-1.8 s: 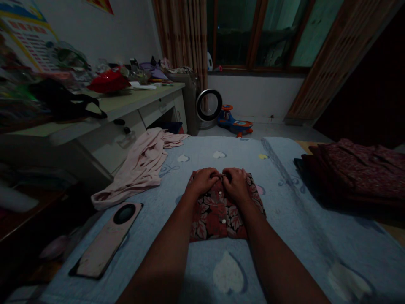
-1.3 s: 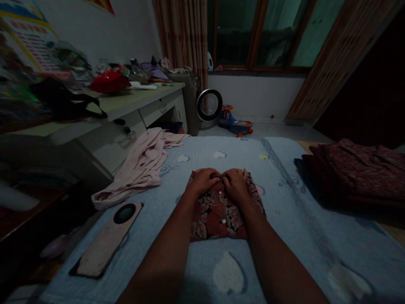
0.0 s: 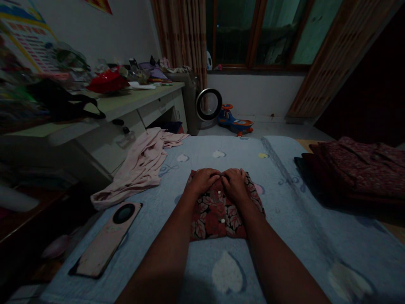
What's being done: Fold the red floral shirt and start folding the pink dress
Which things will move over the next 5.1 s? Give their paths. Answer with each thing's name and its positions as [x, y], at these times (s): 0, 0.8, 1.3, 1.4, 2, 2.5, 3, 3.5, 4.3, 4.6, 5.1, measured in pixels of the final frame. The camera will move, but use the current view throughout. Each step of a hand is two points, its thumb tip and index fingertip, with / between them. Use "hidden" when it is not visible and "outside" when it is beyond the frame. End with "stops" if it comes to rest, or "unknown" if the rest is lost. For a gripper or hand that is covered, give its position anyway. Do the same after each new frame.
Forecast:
left hand: [219, 177]/[222, 175] [212, 179]/[212, 170] [205, 173]/[199, 170] [208, 172]/[208, 168] [222, 193]/[222, 177] [224, 193]/[223, 179] [227, 194]/[223, 179] [224, 193]/[222, 178] [230, 216]/[224, 195] [218, 206]/[213, 188] [199, 199]/[196, 183]
right hand: [224, 176]/[221, 178] [223, 176]/[220, 177] [223, 176]/[222, 176] [223, 176]/[222, 176] [228, 177]/[225, 175] [228, 178]/[225, 174] [230, 188]/[227, 177] [234, 188]/[235, 176] [228, 201]/[229, 184] [228, 201]/[234, 181] [236, 193]/[241, 180]

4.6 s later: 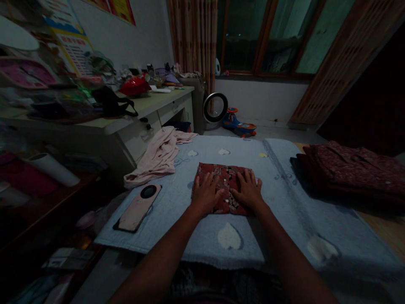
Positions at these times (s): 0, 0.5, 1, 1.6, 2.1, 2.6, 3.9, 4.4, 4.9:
red floral shirt: [227, 189] [225, 189] [226, 190] [227, 188] [233, 154] [235, 179] [230, 198] stops
left hand: [223, 190]/[219, 177] [207, 185]/[205, 173] [211, 175]/[207, 171] [212, 172]/[212, 168] [217, 149]/[213, 140] [210, 186]/[212, 181] [208, 198]/[202, 180] [210, 206]/[214, 193] [218, 210]/[223, 201]
right hand: [231, 189]/[236, 173] [238, 183]/[242, 173] [242, 178]/[245, 179] [244, 178]/[240, 172] [253, 153]/[252, 144] [260, 191]/[257, 178] [247, 220]/[242, 219] [239, 209]/[234, 198] [237, 208]/[232, 205]

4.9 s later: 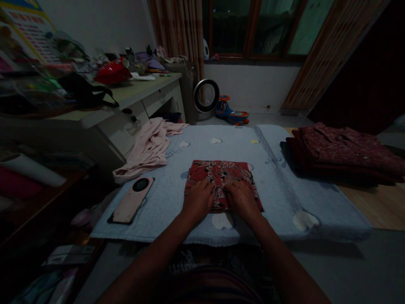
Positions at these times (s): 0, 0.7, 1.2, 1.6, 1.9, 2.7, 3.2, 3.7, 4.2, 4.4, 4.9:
left hand: [211, 196]/[216, 187] [218, 191]/[221, 189] [228, 191]/[229, 177] [234, 195]/[230, 180] [234, 196]/[231, 180] [233, 197]/[230, 178] [231, 197]/[227, 174] [230, 198]/[216, 164] [209, 190]/[215, 191] [213, 194]/[217, 194] [213, 179]/[213, 168]
right hand: [229, 192]/[224, 190] [229, 196]/[222, 195] [240, 184]/[232, 181] [235, 186]/[234, 175] [236, 186]/[242, 172] [229, 176]/[232, 165] [231, 172]/[233, 162] [223, 177]/[221, 168] [219, 178]/[222, 167] [218, 179]/[223, 164] [217, 181]/[217, 169]

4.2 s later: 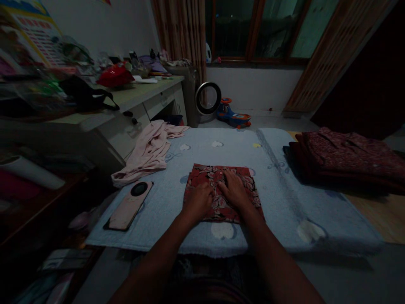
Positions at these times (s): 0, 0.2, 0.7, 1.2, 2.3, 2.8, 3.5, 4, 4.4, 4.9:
left hand: [209, 196]/[215, 197] [212, 200]/[217, 201] [213, 184]/[213, 173] [213, 174]/[211, 167] [206, 169]/[200, 162] [214, 181]/[212, 170] [202, 175]/[197, 167] [211, 181]/[214, 171] [211, 181]/[211, 170] [211, 179]/[209, 168]

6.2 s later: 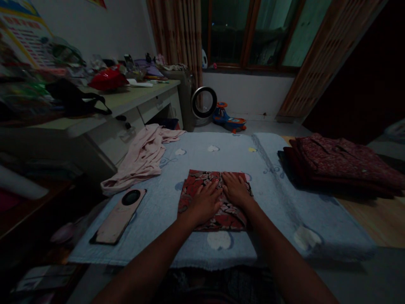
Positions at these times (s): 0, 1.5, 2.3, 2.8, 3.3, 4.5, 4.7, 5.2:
red floral shirt: [218, 199] [218, 199] [219, 199] [222, 189] stops
left hand: [220, 203]/[223, 190] [193, 192]/[187, 190] [195, 192]/[201, 179] [205, 165]/[217, 157] [221, 168]/[227, 161] [215, 210]/[207, 198] [202, 215]/[195, 196] [133, 214]/[122, 205]
right hand: [224, 186]/[222, 175] [243, 192]/[246, 191] [243, 192]/[236, 183] [239, 196]/[241, 184] [236, 216]/[243, 198] [227, 234]/[223, 217] [227, 215]/[221, 206] [199, 191]/[194, 186]

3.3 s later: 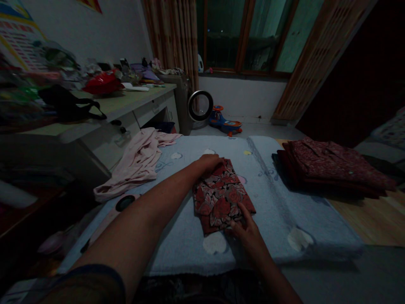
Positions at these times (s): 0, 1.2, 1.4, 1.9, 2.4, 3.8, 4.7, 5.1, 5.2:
pink smartphone: [114, 216] [114, 216] [114, 216] [111, 221] [114, 220] [97, 224] [96, 226] stops
left hand: [217, 172]/[223, 164] [211, 214]/[203, 202] [198, 220]/[191, 201] [128, 220]/[116, 212] [128, 221]/[121, 211] [106, 214]/[112, 213] stops
right hand: [231, 219]/[239, 201] [223, 238]/[218, 221] [222, 219]/[216, 210] [195, 195]/[190, 191] [165, 227]/[156, 222] [94, 273]/[98, 240] [87, 271]/[92, 241] [84, 268]/[91, 243] [84, 267]/[91, 244]

